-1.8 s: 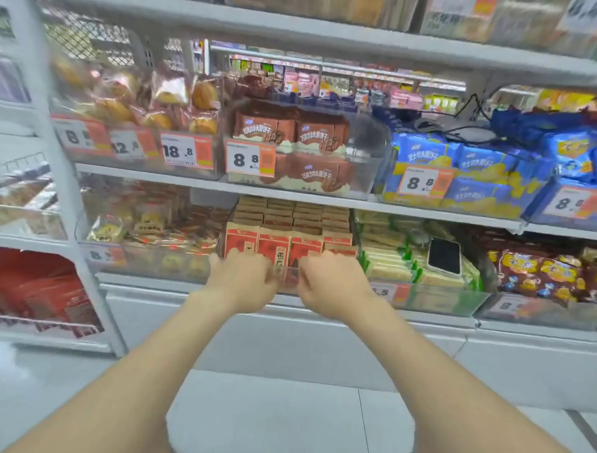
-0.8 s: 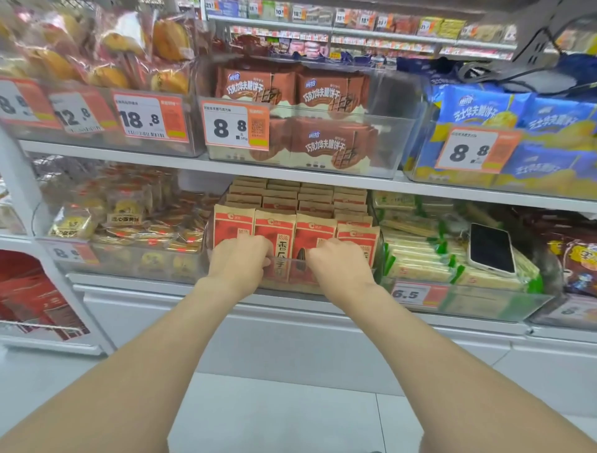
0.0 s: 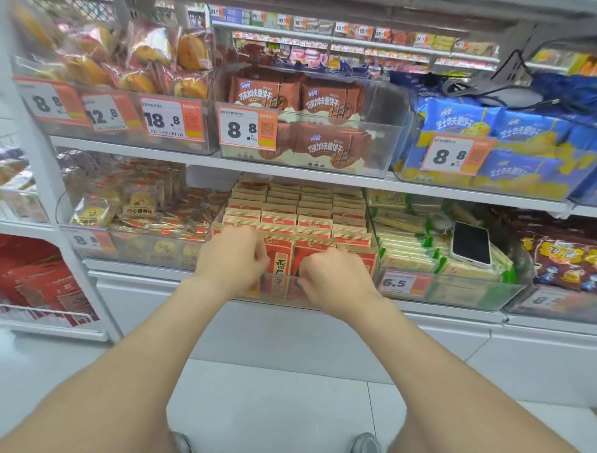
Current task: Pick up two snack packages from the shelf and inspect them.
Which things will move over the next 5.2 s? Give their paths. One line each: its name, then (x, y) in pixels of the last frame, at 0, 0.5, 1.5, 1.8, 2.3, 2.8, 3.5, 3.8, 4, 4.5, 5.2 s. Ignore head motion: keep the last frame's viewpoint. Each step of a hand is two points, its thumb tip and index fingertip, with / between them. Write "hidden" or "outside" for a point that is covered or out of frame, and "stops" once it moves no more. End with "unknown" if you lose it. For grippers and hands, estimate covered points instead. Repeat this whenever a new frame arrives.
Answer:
red and tan sunflower seed packet: (230, 241) (230, 249) (350, 233) (354, 244) (357, 246) (355, 188) (341, 207) (330, 215) (332, 217) (332, 236) (349, 241)
left hand: (261, 254)/(262, 261) (222, 244)/(229, 222) (339, 193)/(339, 195) (364, 197)/(347, 210) (346, 199)/(359, 209) (347, 201)/(340, 207) (325, 227)/(337, 203) (317, 218)/(316, 212) (308, 202)/(325, 202) (303, 216)/(323, 215) (350, 224)/(324, 218)
right hand: (305, 271)/(310, 277) (296, 259)/(261, 236) (347, 208)/(351, 222) (363, 201)/(350, 217) (360, 203)/(346, 204) (356, 203)/(355, 225) (339, 208)/(340, 237) (324, 222)/(345, 200) (310, 241)/(343, 189) (345, 213)/(329, 215) (356, 199)/(346, 229)

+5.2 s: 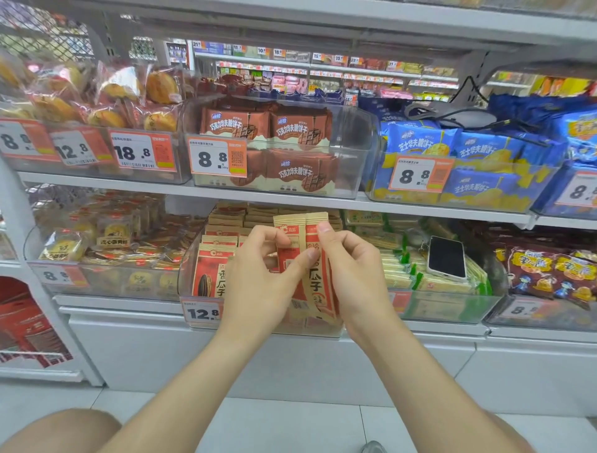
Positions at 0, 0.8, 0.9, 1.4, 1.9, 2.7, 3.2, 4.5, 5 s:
red and tan sunflower seed packet: (310, 268) (273, 255) (268, 250) (302, 230) (302, 231) (298, 221) (305, 222) (302, 277) (303, 284)
left hand: (316, 249)/(290, 244) (269, 220)/(264, 230) (261, 217)/(255, 225) (311, 263)/(291, 274) (296, 265)/(297, 279) (302, 240)/(303, 262) (298, 237)/(295, 256) (298, 239)/(315, 252) (290, 237)/(298, 258)
right hand: (320, 224)/(312, 254) (288, 270)/(288, 265) (285, 277)/(282, 272) (314, 248)/(313, 256) (308, 246)/(310, 259) (314, 250)/(306, 250) (319, 244)/(315, 254) (309, 238)/(313, 233) (337, 228)/(336, 219)

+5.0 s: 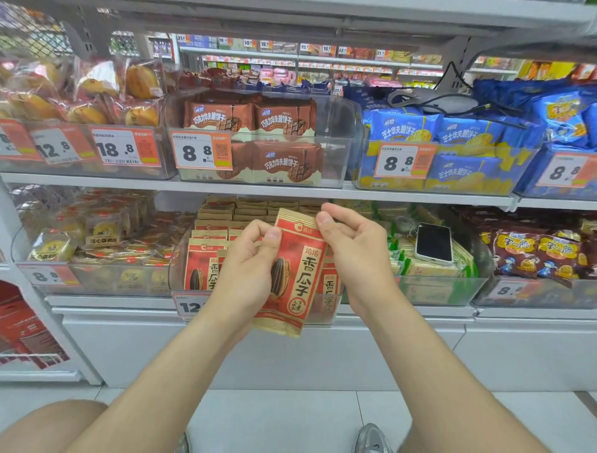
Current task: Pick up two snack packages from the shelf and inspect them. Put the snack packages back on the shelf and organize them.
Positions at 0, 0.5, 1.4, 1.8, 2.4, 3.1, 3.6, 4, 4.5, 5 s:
red and tan sunflower seed packet: (291, 272) (265, 250) (261, 233) (218, 241) (174, 262) (184, 271) (188, 277) stops
red and tan sunflower seed packet: hidden hidden hidden hidden hidden hidden (210, 242) (207, 218) (261, 210) (289, 256)
left hand: (275, 226)/(284, 246) (235, 215)/(253, 223) (252, 258)/(265, 239) (206, 295)/(216, 262) (151, 244)/(176, 230) (196, 237)/(215, 230) (191, 236)/(207, 231) (183, 191)/(197, 185) (224, 181)/(234, 173) (282, 216)/(284, 225)
right hand: (322, 216)/(321, 207) (289, 239)/(286, 253) (274, 228)/(288, 217) (253, 229)/(263, 207) (202, 254)/(199, 238) (206, 276)/(197, 258) (250, 256)/(234, 241) (242, 253)/(240, 235) (261, 220)/(266, 211) (298, 233)/(290, 234)

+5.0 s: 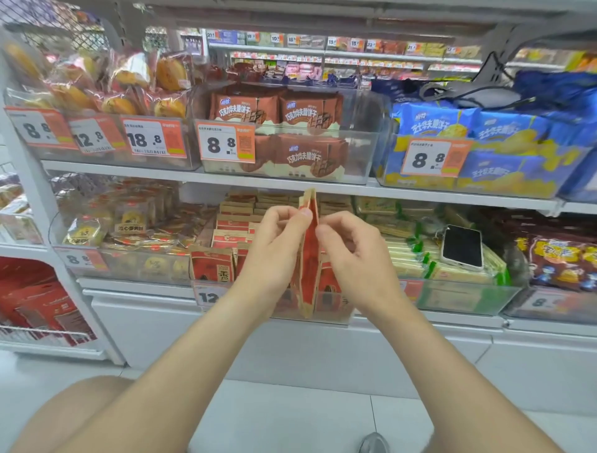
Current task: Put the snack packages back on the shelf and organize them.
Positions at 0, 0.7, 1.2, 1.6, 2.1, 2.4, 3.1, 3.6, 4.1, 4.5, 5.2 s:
red and tan sunflower seed packet: (309, 252) (314, 250) (319, 189) (318, 199) (316, 207) (306, 197) (290, 202) (311, 252) (314, 247) (307, 249) (318, 265)
left hand: (303, 211)/(305, 220) (299, 209)/(313, 225) (311, 207)/(311, 218) (318, 235)/(319, 252) (304, 233)/(307, 229) (308, 228)/(307, 203) (275, 213)/(286, 202) (302, 230)/(318, 229) (298, 218)/(319, 216) (311, 224)/(290, 224) (308, 229)/(310, 246)
right hand: (319, 229)/(311, 229) (322, 212)/(310, 220) (317, 216)/(323, 226) (328, 214)/(325, 236) (325, 221)/(312, 240) (300, 240)/(305, 246) (326, 236)/(327, 216) (332, 217)/(322, 224) (334, 213)/(319, 219) (332, 211)/(317, 224) (340, 207)/(331, 238)

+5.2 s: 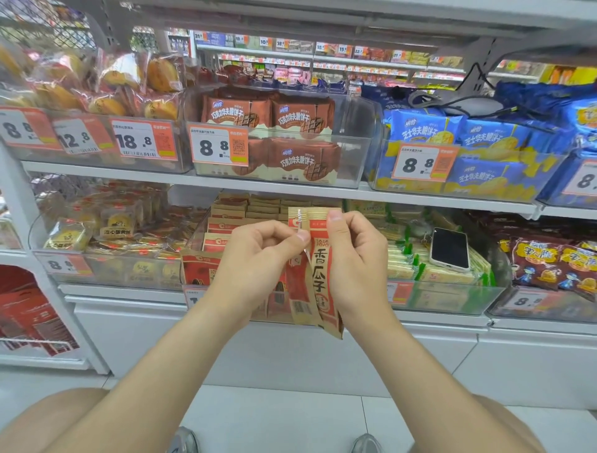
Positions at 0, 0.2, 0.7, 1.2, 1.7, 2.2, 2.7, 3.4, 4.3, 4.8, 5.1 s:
red and tan sunflower seed packet: (314, 268) (318, 270) (293, 225) (302, 225) (315, 219) (312, 222) (296, 213) (288, 209) (301, 270) (304, 282) (290, 276)
left hand: (304, 232)/(306, 249) (323, 250)/(311, 250) (290, 230)/(270, 208) (316, 249)/(284, 242) (323, 247)/(300, 247) (306, 246)/(305, 250) (310, 230)/(298, 251) (289, 231)/(275, 219) (297, 232)/(310, 244) (301, 239)/(311, 249) (287, 231)/(287, 250)
right hand: (335, 211)/(326, 242) (349, 214)/(336, 236) (312, 232)/(303, 247) (317, 237)/(309, 253) (321, 233)/(334, 258) (326, 232)/(315, 227) (314, 231)/(305, 236) (302, 233)/(296, 243) (314, 226)/(302, 227) (298, 226)/(306, 233) (317, 215)/(301, 217)

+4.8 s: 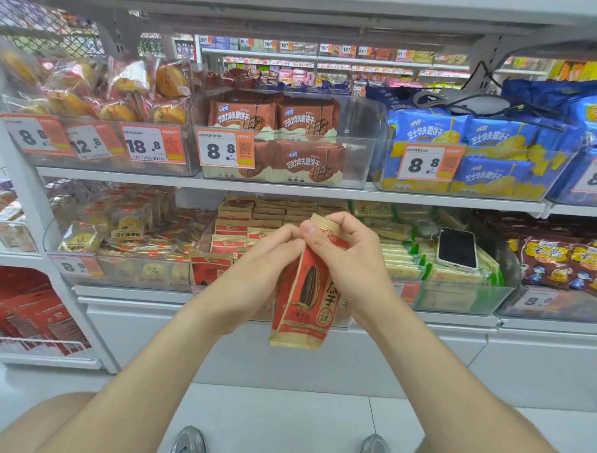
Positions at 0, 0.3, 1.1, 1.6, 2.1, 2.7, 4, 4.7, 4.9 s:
red and tan sunflower seed packet: (311, 283) (296, 277) (284, 224) (272, 224) (225, 212) (215, 240) hidden hidden hidden
red and tan sunflower seed packet: hidden hidden hidden hidden hidden hidden (269, 238) (306, 263) (308, 265)
left hand: (307, 240)/(317, 250) (293, 232)/(294, 251) (263, 207)/(282, 237) (257, 213)/(268, 230) (198, 266)/(211, 249) (195, 259)/(203, 237) (221, 208)/(223, 212) (310, 214)/(302, 231) (299, 218)/(308, 236)
right hand: (305, 227)/(312, 234) (323, 216)/(307, 219) (300, 236)/(299, 230) (284, 229)/(301, 194) (240, 221)/(239, 181) (218, 238)/(232, 260) (297, 193)/(295, 183) (323, 217)/(310, 227) (322, 215)/(314, 229)

